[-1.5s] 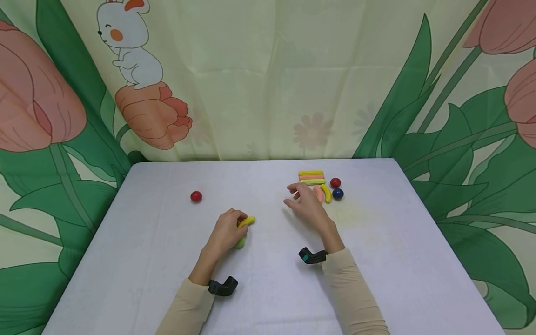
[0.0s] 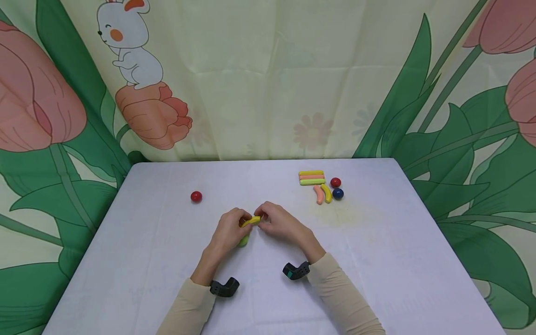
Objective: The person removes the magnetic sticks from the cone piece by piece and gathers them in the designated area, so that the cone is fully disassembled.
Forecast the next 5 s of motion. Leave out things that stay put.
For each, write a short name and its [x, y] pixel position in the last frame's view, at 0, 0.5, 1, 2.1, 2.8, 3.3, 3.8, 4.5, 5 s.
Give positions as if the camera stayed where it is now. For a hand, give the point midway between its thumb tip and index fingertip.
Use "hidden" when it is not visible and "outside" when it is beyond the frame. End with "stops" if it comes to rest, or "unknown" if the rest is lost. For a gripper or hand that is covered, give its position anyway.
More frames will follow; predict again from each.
yellow curved magnetic stick: [250, 221] [252, 221] [258, 216] [261, 217] [261, 217] [264, 213] [266, 213] [281, 202] [290, 198]
green magnetic ball: [243, 240] [244, 237] [244, 223] stops
right hand: [259, 221] [260, 221] [268, 217] [265, 220] [266, 219] [268, 217] [269, 214] [284, 204] [294, 200]

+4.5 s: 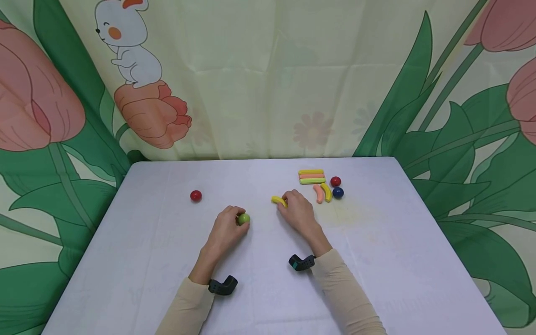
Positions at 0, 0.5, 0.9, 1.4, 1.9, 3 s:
yellow curved magnetic stick: [281, 201] [290, 197] [294, 196] [303, 192] [308, 190] [311, 190]
green magnetic ball: [244, 219] [244, 219] [244, 219] [244, 219] [226, 209] [211, 204]
left hand: [249, 219] [248, 219] [248, 219] [248, 219] [230, 209] [213, 204]
right hand: [284, 203] [294, 199] [299, 197] [307, 194] [313, 191] [314, 191]

